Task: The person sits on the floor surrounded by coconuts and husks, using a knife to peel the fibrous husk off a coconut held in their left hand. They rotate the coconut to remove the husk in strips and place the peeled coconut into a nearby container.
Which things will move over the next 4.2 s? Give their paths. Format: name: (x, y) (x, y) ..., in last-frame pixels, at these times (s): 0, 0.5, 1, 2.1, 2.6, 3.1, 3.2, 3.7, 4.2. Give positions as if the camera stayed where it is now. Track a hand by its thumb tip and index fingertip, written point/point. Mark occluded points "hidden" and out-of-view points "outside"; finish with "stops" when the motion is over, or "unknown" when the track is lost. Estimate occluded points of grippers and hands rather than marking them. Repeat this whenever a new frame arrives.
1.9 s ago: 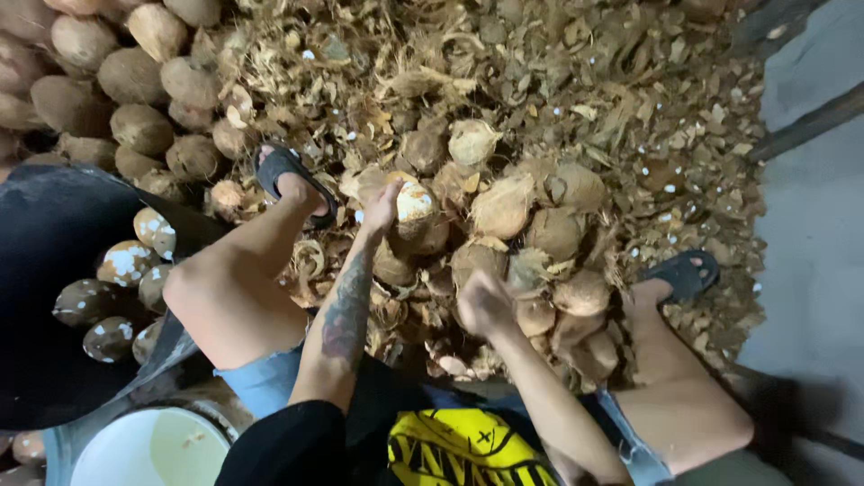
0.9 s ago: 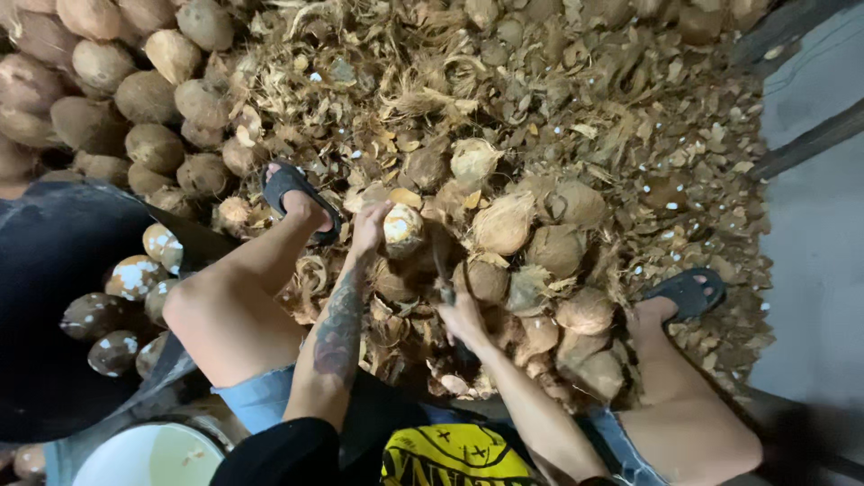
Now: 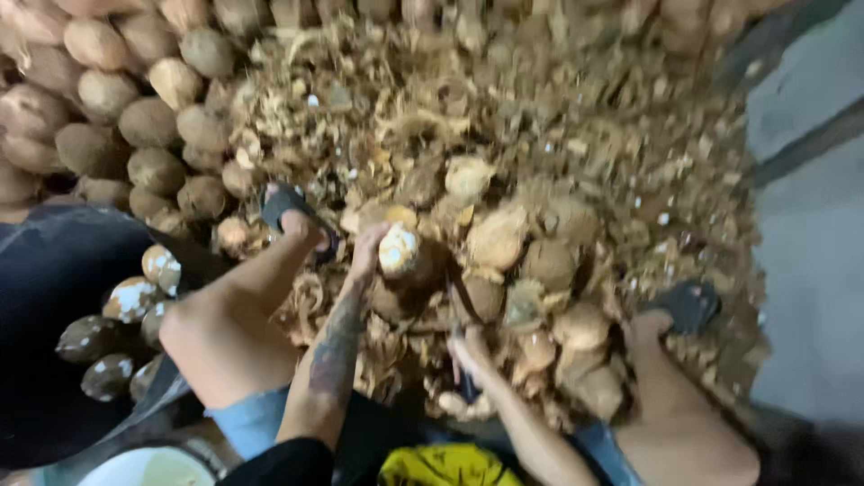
partly peeled coconut: (398, 251) (407, 244) (410, 244) (406, 243) (405, 249) (391, 233) (400, 246) stops
curved machete knife: (458, 317) (482, 280) (449, 303) (465, 282) (470, 303) (466, 264) (465, 261) (438, 280) (440, 279)
left hand: (395, 218)/(396, 218) (401, 222)/(399, 219) (407, 220)/(404, 223) (400, 216)/(404, 220) (399, 221)/(403, 219) (376, 219)/(389, 214) (394, 220)/(399, 218) stops
right hand: (445, 336)/(445, 332) (460, 326)/(463, 334) (442, 338)/(448, 351) (457, 316)/(460, 323) (455, 336)/(457, 349) (449, 312)/(459, 312) (451, 300)/(460, 301) (441, 316)/(443, 319) (429, 327)/(433, 335)

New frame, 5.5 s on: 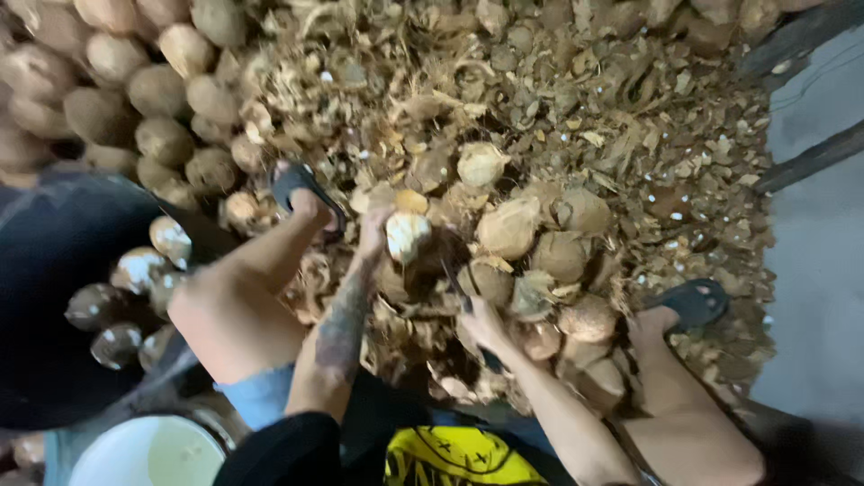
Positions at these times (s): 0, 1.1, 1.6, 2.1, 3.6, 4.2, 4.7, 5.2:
curved machete knife: (458, 286) (429, 180) (419, 180) (435, 186) (480, 322) (520, 369) (493, 275) (469, 273)
left hand: (404, 205)/(408, 209) (393, 239)/(396, 221) (398, 246)/(401, 228) (386, 234)/(397, 217) (403, 207)/(407, 231) (405, 202)/(404, 225) (417, 223)/(416, 227) (409, 210)/(401, 225)
right hand: (454, 329)/(453, 327) (420, 215)/(438, 203) (422, 226)/(440, 217) (425, 225)/(443, 221) (455, 324)/(454, 318) (455, 324)/(460, 332) (458, 330)/(466, 342) (462, 323)/(466, 330)

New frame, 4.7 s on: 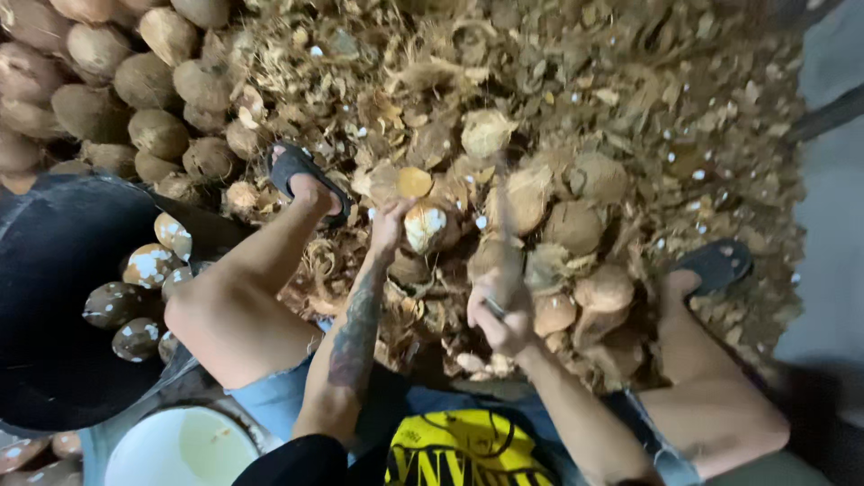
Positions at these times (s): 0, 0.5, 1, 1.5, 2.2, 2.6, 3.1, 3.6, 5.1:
curved machete knife: (504, 257) (478, 254) (455, 270) (547, 376) (485, 269) (477, 230) (469, 223) (472, 274) (480, 250)
left hand: (421, 205)/(421, 208) (412, 191)/(405, 207) (414, 207)/(419, 211) (419, 201)/(424, 206) (423, 219)/(430, 208) (406, 199)/(409, 206) (413, 194)/(416, 194) stops
right hand: (470, 315)/(479, 328) (474, 306)/(478, 313) (459, 315)/(464, 324) (480, 360)/(480, 367) (475, 311)/(475, 325) (451, 246)/(457, 242) (455, 252)/(461, 243) (466, 307)/(468, 307) (475, 305)/(477, 307)

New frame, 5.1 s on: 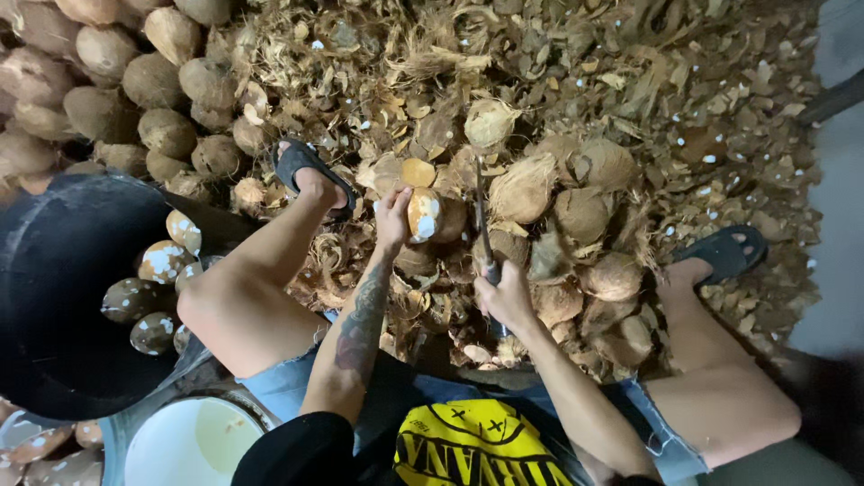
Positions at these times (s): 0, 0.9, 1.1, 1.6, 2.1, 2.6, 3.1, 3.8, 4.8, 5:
curved machete knife: (483, 236) (540, 346) (479, 268) (484, 256) (480, 245) (503, 248) (452, 264) (442, 258) (467, 245) (478, 255)
left hand: (420, 188)/(421, 186) (405, 187)/(414, 186) (401, 182)/(411, 183) (423, 199)/(410, 174) (426, 208)/(430, 188) (405, 187)/(416, 186) (413, 192)/(418, 186) (395, 191)/(406, 192) (431, 206)/(405, 183) (399, 192)/(400, 193)
right hand: (479, 291)/(482, 293) (463, 297)/(472, 296) (466, 292)/(465, 293) (472, 294)/(473, 296) (466, 281)/(466, 279) (476, 296)/(481, 301) (448, 304)/(456, 308) (444, 299)/(452, 296) (451, 293)/(458, 297) (466, 296)/(467, 287)

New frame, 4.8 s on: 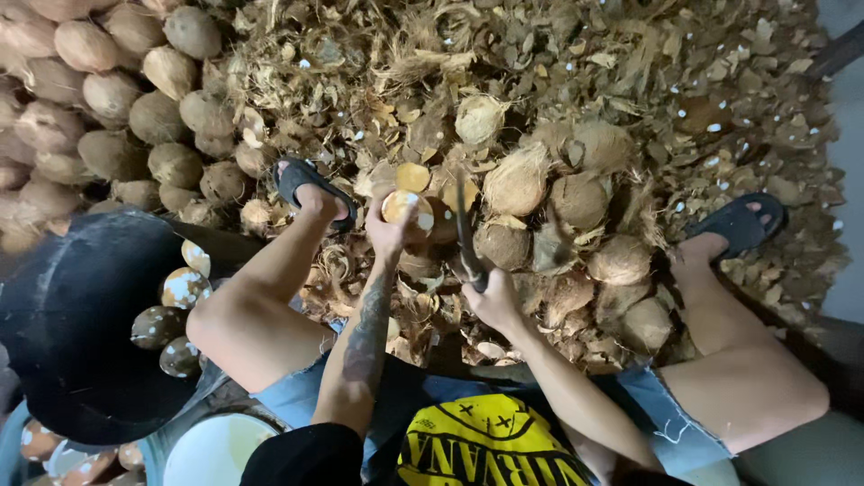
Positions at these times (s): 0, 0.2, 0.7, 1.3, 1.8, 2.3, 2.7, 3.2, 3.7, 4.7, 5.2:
curved machete knife: (466, 240) (477, 249) (449, 252) (437, 252) (457, 206) (432, 170) (440, 236) (463, 241) (447, 240) (450, 251) (446, 243)
left hand: (424, 205)/(396, 186) (391, 196)/(393, 196) (382, 193)/(386, 192) (375, 190)/(379, 187) (400, 192)/(401, 191) (386, 192)/(388, 188) (396, 183)/(402, 187) (389, 189)/(399, 180) (384, 192)/(402, 180) (385, 190)/(403, 176) (396, 181)/(400, 181)
right hand: (455, 290)/(463, 293) (470, 291)/(469, 282) (444, 301)/(450, 296) (445, 295)/(458, 294) (435, 235)/(448, 228) (406, 196)/(421, 198) (441, 268)/(449, 264) (455, 280)/(470, 282) (447, 290)/(455, 280) (447, 277)/(458, 279) (450, 280)/(455, 287)

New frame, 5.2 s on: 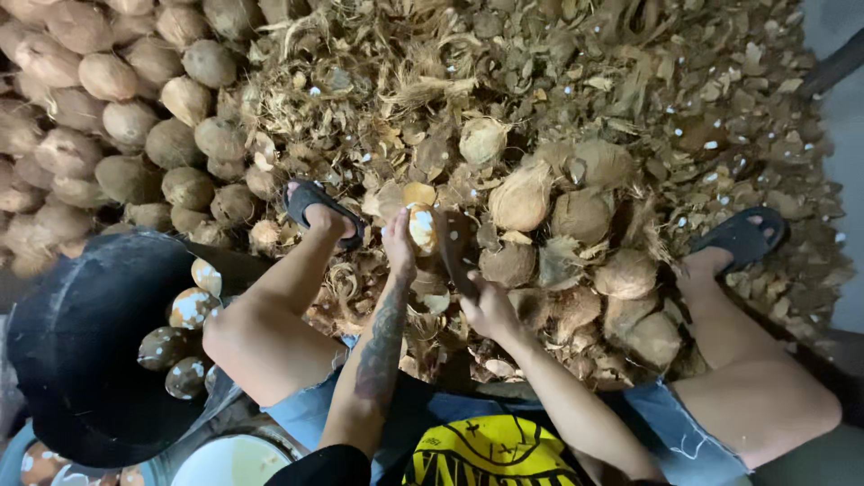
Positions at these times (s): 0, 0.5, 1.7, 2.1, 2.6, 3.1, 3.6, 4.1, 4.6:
partly peeled coconut: (421, 229) (409, 234) (419, 240) (421, 239) (425, 243) (432, 243) (431, 250) (421, 248) (406, 244)
curved machete knife: (454, 262) (448, 289) (469, 234) (471, 290) (456, 296) (481, 278) (472, 269) (484, 273) (449, 200)
left hand: (404, 203)/(408, 203) (379, 212)/(405, 209) (397, 216)/(421, 220) (398, 212)/(423, 214) (404, 212)/(425, 215) (406, 217)/(436, 220) (406, 217)/(430, 222) (395, 218)/(416, 220) (377, 220)/(401, 221)
right hand: (458, 299)/(463, 306) (449, 314)/(456, 297) (449, 258)/(457, 249) (459, 323)/(467, 299) (453, 330)/(459, 306) (473, 310)/(478, 313) (468, 310)/(474, 301) (478, 307)/(484, 317) (463, 245)/(474, 222)

